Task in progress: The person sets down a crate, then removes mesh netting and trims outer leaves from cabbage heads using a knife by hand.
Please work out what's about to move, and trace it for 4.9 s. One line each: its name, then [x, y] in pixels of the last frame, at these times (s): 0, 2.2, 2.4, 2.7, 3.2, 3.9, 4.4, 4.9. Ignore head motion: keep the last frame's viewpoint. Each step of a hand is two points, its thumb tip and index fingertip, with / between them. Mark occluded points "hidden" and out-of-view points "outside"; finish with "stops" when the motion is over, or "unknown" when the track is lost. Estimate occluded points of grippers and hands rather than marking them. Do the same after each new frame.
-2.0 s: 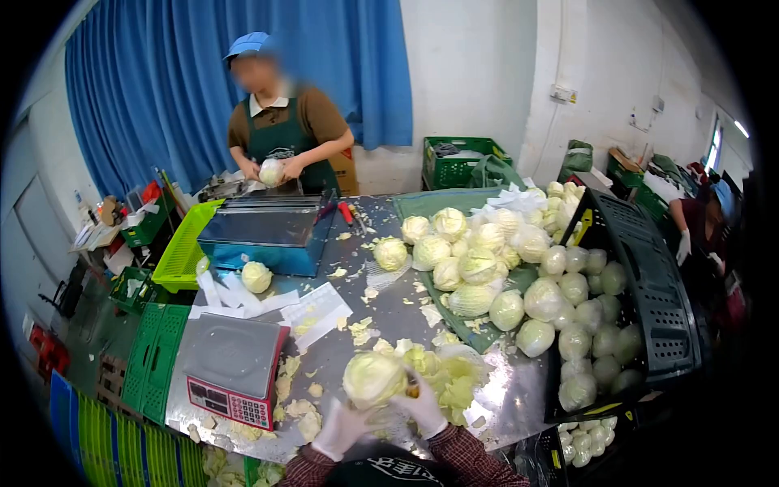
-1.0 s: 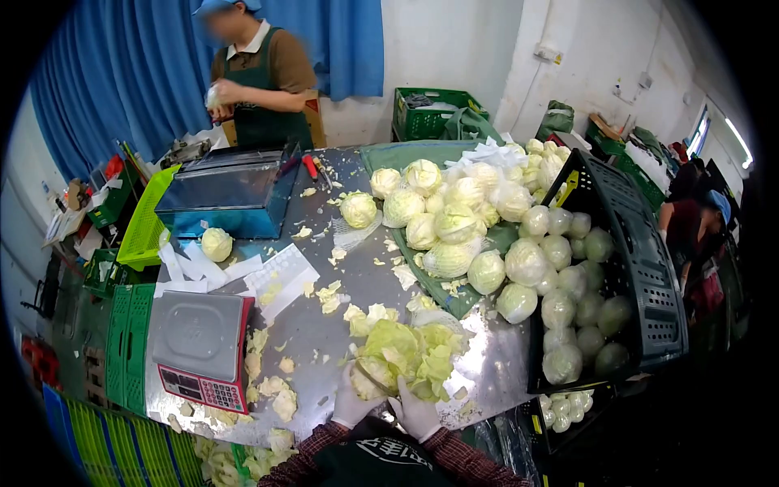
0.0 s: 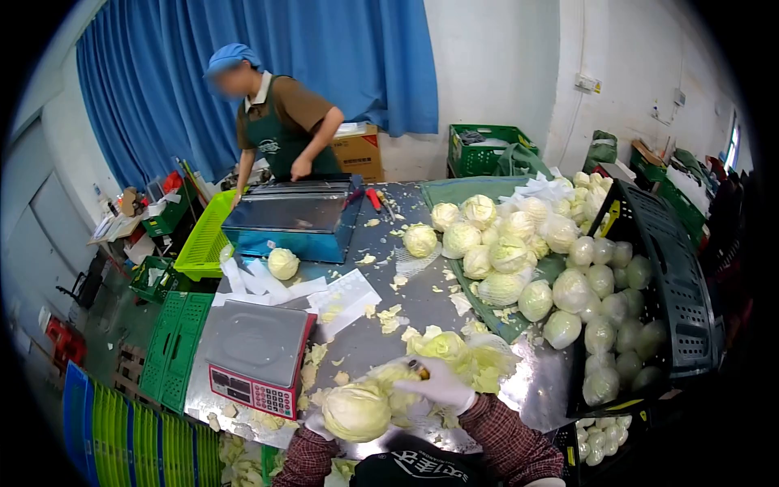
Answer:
curved knife with yellow handle: [416, 368] hidden hidden hidden hidden [446, 374] [424, 409] [432, 398]
pale cabbage head: [357, 412] hidden hidden [480, 232] stops
large pale green cabbage head: [572, 291] [572, 291] [572, 291] [572, 291] [579, 287] [423, 397] [416, 403] [412, 388]

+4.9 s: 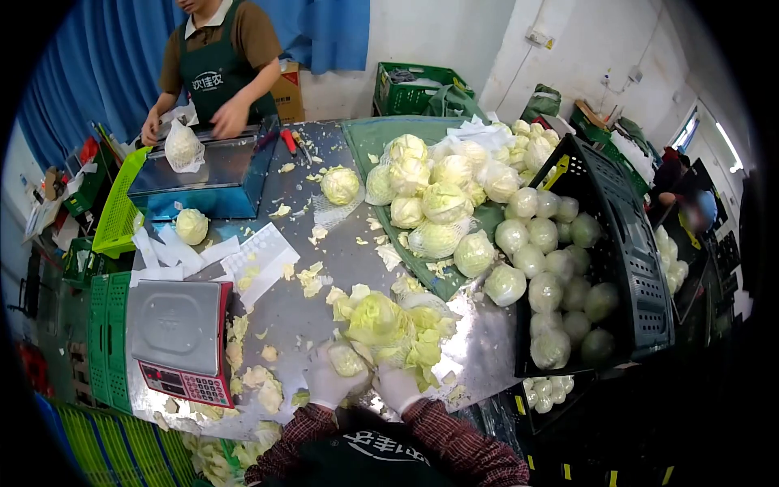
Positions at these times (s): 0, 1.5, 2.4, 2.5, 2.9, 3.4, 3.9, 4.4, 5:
curved knife with yellow handle: [370, 369] [422, 347] [449, 323] [435, 340] [364, 351] [362, 392] [366, 374] [371, 358] [331, 391]
large pale green cabbage head: [346, 362] [352, 383] [347, 373] [346, 362] [349, 370] [347, 375] [345, 381] [330, 397] [333, 393]
white foam mesh net: hidden hidden [318, 365] [306, 357] [293, 376] [304, 374] stops
left hand: [365, 373]/[334, 345] [341, 387]/[348, 361] [346, 405]/[325, 348] [357, 391]/[324, 340] [331, 396]/[303, 361] [364, 398]/[321, 354] [366, 401]/[323, 362] [339, 426]/[306, 376] [350, 419]/[316, 381]
right hand: [373, 380]/[382, 372] [421, 410]/[419, 407] [432, 341]/[430, 327] [421, 350]/[419, 338] [358, 384]/[368, 349] [375, 404]/[381, 397] [396, 354]/[408, 342] [364, 385]/[371, 359] [347, 416]/[347, 390]

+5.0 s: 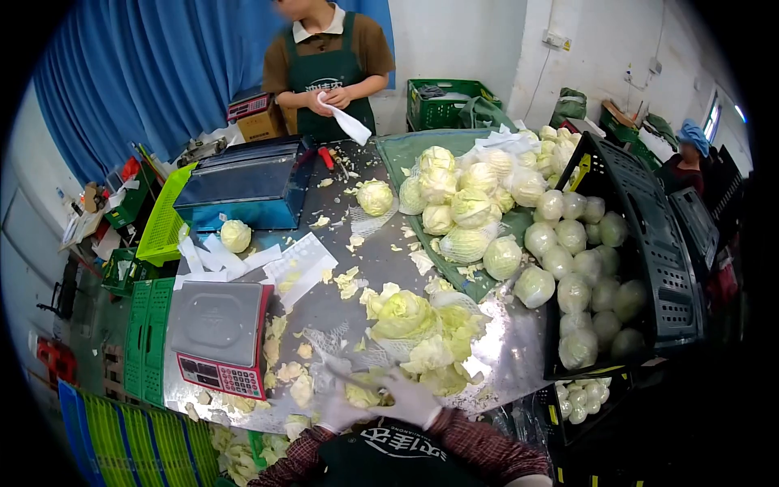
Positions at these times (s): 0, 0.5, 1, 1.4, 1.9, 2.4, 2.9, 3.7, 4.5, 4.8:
curved knife with yellow handle: [359, 382] [434, 319] [423, 324] [406, 333] [414, 364] [407, 382] [402, 371] [475, 324] [452, 309] [378, 359]
large pale green cabbage head: [363, 390] [346, 375] [326, 373] [370, 365] [390, 364] [400, 367] [397, 363] [373, 371] [367, 368] [360, 354]
left hand: [376, 412]/[347, 376] [342, 397]/[325, 341] [289, 377]/[317, 335] [337, 393]/[318, 324] [409, 385]/[370, 350] [403, 392]/[383, 346] [405, 383]/[378, 345] [378, 403]/[360, 351] [363, 402]/[349, 337] [364, 384]/[345, 329]
right hand: [371, 407]/[374, 382] [411, 368]/[424, 340] [406, 352]/[417, 330] [400, 366]/[385, 365] [419, 389]/[423, 370] [416, 401]/[423, 390] [413, 385]/[425, 383] [456, 335]/[464, 328] [441, 344]/[454, 343] [386, 390]/[392, 340]

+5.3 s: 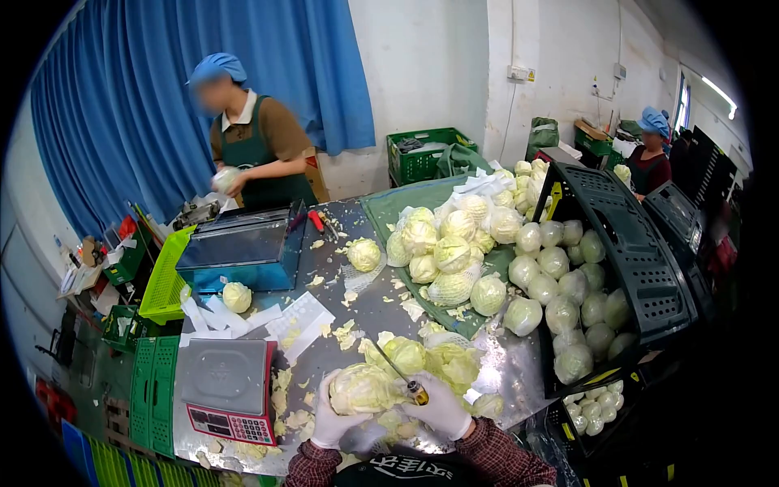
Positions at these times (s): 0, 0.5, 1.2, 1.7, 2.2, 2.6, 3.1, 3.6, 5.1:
curved knife with yellow handle: [398, 371] [388, 364] [418, 367] [396, 410] [421, 389] [447, 365] [342, 403] [422, 358] [411, 408]
large pale green cabbage head: [363, 390] [363, 387] [382, 392] [391, 397] [392, 404] [365, 403] [347, 403] [359, 404] [403, 401]
left hand: [376, 416]/[342, 372] [373, 410]/[338, 375] [385, 423]/[352, 380] [406, 416]/[369, 381] [409, 422]/[372, 391] [367, 423]/[354, 390] [314, 413]/[344, 385] [338, 398]/[360, 384] [414, 419]/[385, 384]
right hand: [399, 407]/[399, 383] [388, 402]/[397, 375] [400, 403]/[405, 373] [410, 428]/[414, 408] [444, 367]/[459, 350] [434, 374]/[439, 361] [360, 425]/[362, 378] [399, 375]/[410, 346] [423, 426]/[429, 405]

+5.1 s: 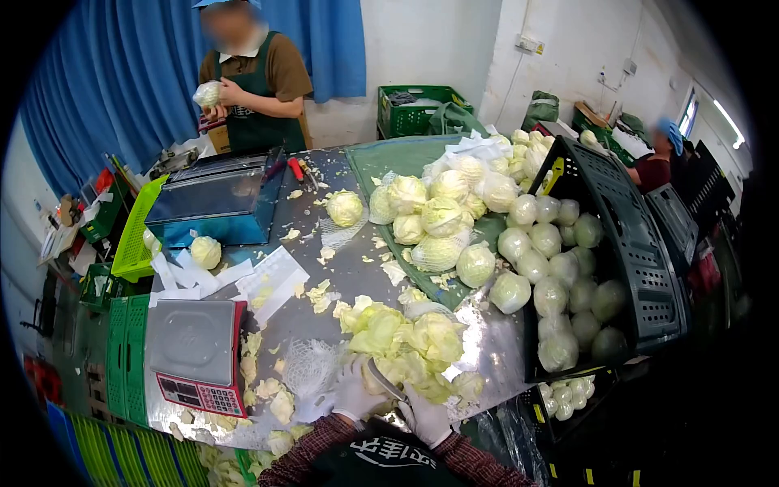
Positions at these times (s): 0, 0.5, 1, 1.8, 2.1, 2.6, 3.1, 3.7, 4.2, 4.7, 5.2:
curved knife with yellow handle: [388, 385] [385, 375] [385, 383] [422, 328] [376, 348] [401, 335] [318, 347] [350, 350] [385, 361] [379, 347] [376, 357]
large pale green cabbage head: [380, 375] [380, 371] [381, 372] [350, 379] [335, 382] [309, 379] [316, 367] [308, 361] [195, 333] stops
left hand: [390, 396]/[361, 355] [392, 388]/[364, 351] [389, 393]/[362, 355] [360, 405]/[334, 357] [343, 419]/[321, 355] [299, 402]/[302, 348] [314, 378]/[305, 349] [328, 385]/[284, 344] [220, 341]/[177, 333] [222, 343]/[178, 324] [237, 352]/[204, 317]
right hand: [400, 406]/[407, 383] [401, 390]/[412, 367] [395, 401]/[407, 375] [409, 352]/[421, 331] [372, 382]/[387, 339] [390, 359]/[385, 351] [333, 391]/[340, 350] [346, 380]/[353, 369] [393, 387]/[394, 363] [397, 381]/[397, 356] [395, 396]/[394, 374]

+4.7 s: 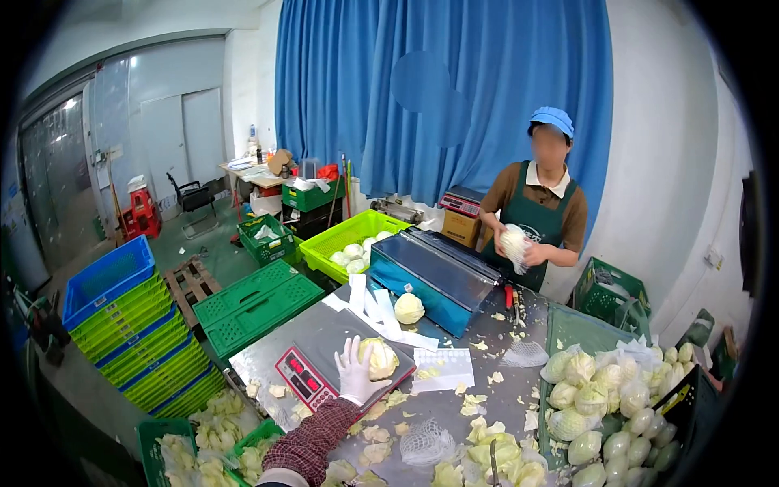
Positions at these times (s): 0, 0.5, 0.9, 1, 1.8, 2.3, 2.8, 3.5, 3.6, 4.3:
curved knife with yellow handle: [494, 463] [494, 467] [496, 480] [507, 483] [608, 404] hidden hidden outside outside [502, 484]
large pale green cabbage head: [376, 359] [377, 361] [388, 362] [432, 379] [585, 393] [581, 367] [578, 350] stops
plastic-wrapped cabbage head: [584, 448] [584, 448] [584, 448] [584, 448] [584, 448] [584, 448] [584, 448] [583, 453] [588, 453] [470, 471]
left hand: [390, 383]/[370, 344] [390, 396]/[395, 357] [399, 370]/[390, 342] [432, 373]/[437, 363] [577, 387]/[581, 388] unknown
right hand: outside/[499, 476] outside/[492, 485] outside outside [589, 414]/[596, 415] unknown

